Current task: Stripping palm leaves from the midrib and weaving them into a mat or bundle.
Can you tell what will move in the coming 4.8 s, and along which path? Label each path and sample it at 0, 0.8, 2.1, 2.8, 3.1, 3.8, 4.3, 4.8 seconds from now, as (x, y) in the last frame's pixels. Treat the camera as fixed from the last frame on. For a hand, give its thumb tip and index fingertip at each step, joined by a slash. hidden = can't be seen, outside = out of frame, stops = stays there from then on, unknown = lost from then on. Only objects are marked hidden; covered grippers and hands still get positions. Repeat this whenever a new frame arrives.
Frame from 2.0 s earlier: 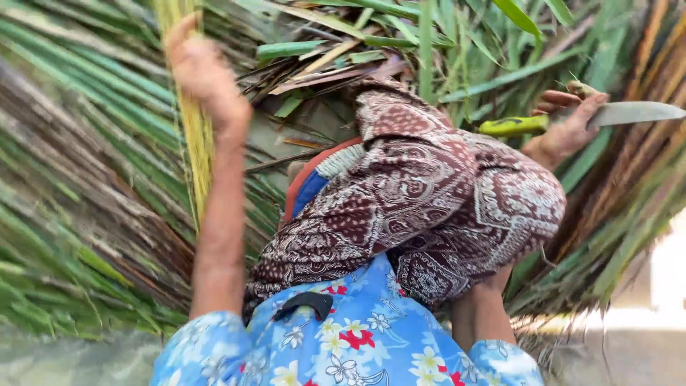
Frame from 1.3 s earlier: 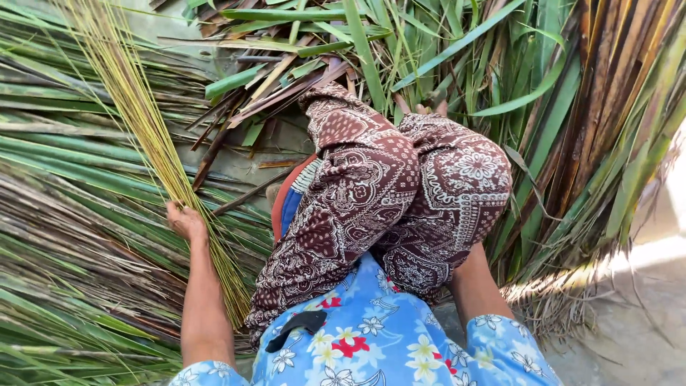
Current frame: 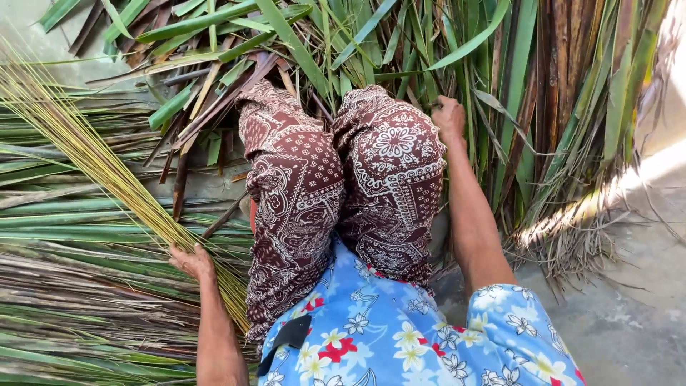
left hand: (199, 245)/(174, 241) (193, 244)/(170, 244) (391, 145)/(398, 104) (390, 153)/(398, 112) (391, 155)/(398, 116) (397, 156)/(402, 120) (395, 158)/(401, 122) (398, 159)/(402, 126)
right hand: (435, 110)/(431, 105) (436, 105)/(450, 103) (478, 77)/(480, 67) (422, 123)/(424, 121) (461, 109)/(473, 102) (426, 120)/(429, 116) (430, 131)/(449, 125) (427, 127)/(438, 124)

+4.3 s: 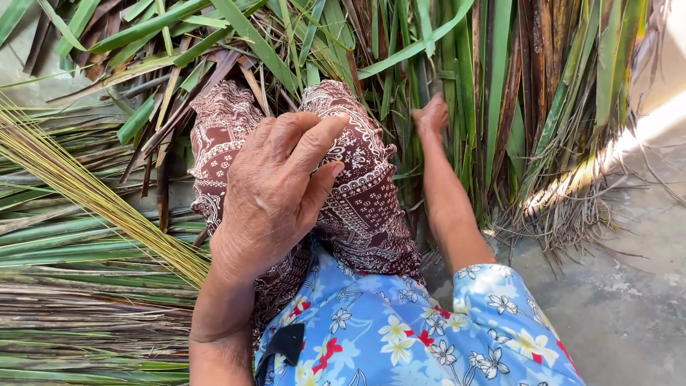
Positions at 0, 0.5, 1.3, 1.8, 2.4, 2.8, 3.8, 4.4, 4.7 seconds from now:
knife with yellow-green handle: hidden hidden (433, 107) (554, 46) hidden hidden hidden (374, 100) (428, 132)
bunch of green palm leaves: (431, 64) (425, 63) (413, 62) (507, 91) (348, 66) (298, 38) stops
left hand: (339, 158)/(341, 118) (343, 159)/(343, 121) (326, 165)/(330, 129) (322, 168)/(325, 133) (322, 172)/(320, 141) (235, 175)/(215, 130) (209, 172)/(201, 127) (221, 167)/(208, 126) (217, 170)/(206, 128)
right hand: (412, 109)/(432, 100) (410, 105)/(421, 101) (409, 100)/(432, 77) (499, 38)/outside (330, 78)/(325, 32) (352, 82)/(354, 64) (354, 96)/(353, 78) (367, 125)/(386, 100) (438, 136)/(431, 125)

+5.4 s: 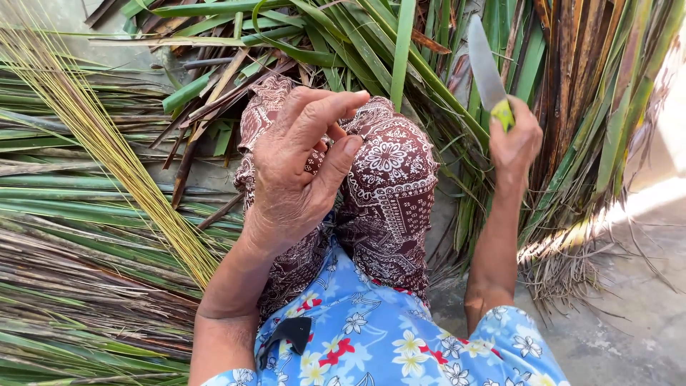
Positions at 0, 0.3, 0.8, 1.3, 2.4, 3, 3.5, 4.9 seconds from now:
knife with yellow-green handle: (496, 101) (443, 51) (434, 36) (443, 99) (488, 31) (503, 75) (494, 107) (494, 46)
left hand: (355, 133)/(360, 96) (358, 135)/(367, 100) (360, 138)/(367, 104) (369, 136)/(375, 102) (379, 137)/(387, 105) (394, 136)/(401, 106) (395, 136)/(404, 109) (393, 141)/(401, 112)
right hand: (495, 117)/(506, 101) (426, 46)/(430, 50) (428, 52)/(428, 44) (429, 117)/(442, 105) (498, 39)/(492, 31) (510, 88)/(515, 83) (496, 120)/(496, 116) (486, 73)/(499, 57)

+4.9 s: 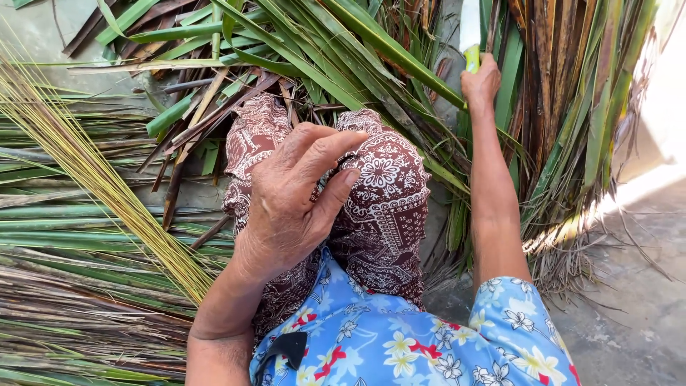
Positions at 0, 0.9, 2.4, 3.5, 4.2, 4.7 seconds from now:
knife with yellow-green handle: (471, 47) (461, 71) (410, 57) (425, 100) (405, 76) (457, 71)
long green palm leaf: hidden hidden hidden (320, 51) (270, 76) hidden
left hand: (355, 166)/(361, 136) (354, 164)/(359, 133) (222, 159)/(189, 132) (306, 80)/(291, 71) (170, 28)/(181, 25) (2, 129)/outside
right hand: (465, 74)/(477, 58) (458, 99)/(468, 80) (410, 91)/(414, 80) (424, 108)/(434, 96) (444, 141)/(450, 123) (418, 104)/(423, 80)

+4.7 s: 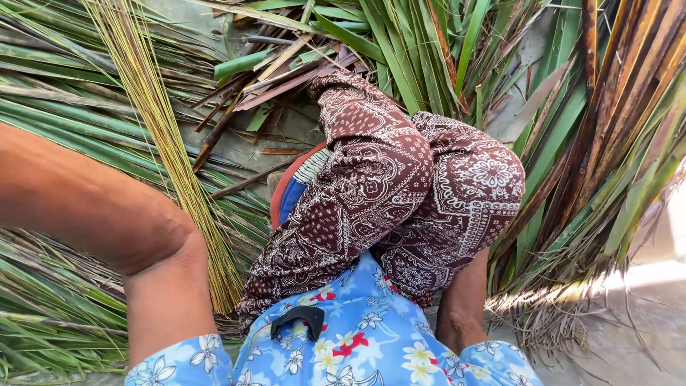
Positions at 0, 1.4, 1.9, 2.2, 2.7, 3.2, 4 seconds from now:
knife with yellow-green handle: (531, 109) (398, 34) (388, 43) (381, 48) (374, 50) (430, 22) (404, 47)
long green palm leaf: hidden (321, 95) (324, 99) (364, 49) (380, 37) (321, 114) (331, 80)
left hand: (161, 21)/outside (373, 40)/(372, 38) (378, 27)/(385, 25) (373, 35)/(375, 52) (367, 55)/(362, 57) (345, 81)/(343, 97) (356, 54)/(361, 64)
right hand: (481, 129)/(494, 108) (394, 53)/(379, 15) (387, 71)/(390, 4) (381, 77)/(386, 12) (383, 75)/(388, 33) (417, 39)/(430, 8) (398, 63)/(404, 46)

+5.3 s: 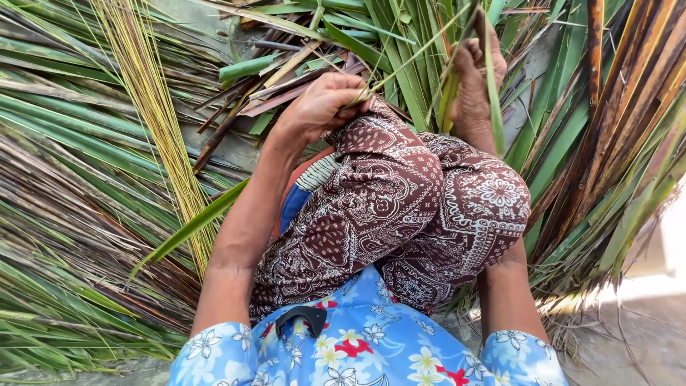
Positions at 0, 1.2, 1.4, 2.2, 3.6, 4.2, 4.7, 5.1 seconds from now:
knife with yellow-green handle: (459, 62) (418, 72) (415, 78) (471, 69) (431, 79) (446, 82) (464, 70) (461, 87)
long green palm leaf: (322, 123) (335, 124) (337, 124) (301, 137) (313, 135) (286, 136) (244, 156) (190, 188)
left hand: (364, 97)/(361, 107) (408, 66)/(413, 78) (425, 72)/(424, 81) (385, 93)/(377, 108) (423, 83)/(422, 80) (408, 91)/(399, 99) (354, 116)/(352, 133) (292, 132)/(294, 141)
right hand: (454, 48)/(476, 18) (420, 87)/(420, 47) (417, 95)/(420, 63) (478, 66)/(470, 46) (436, 76)/(437, 64) (449, 73)/(452, 60) (465, 63)/(465, 50) (482, 57)/(482, 38)

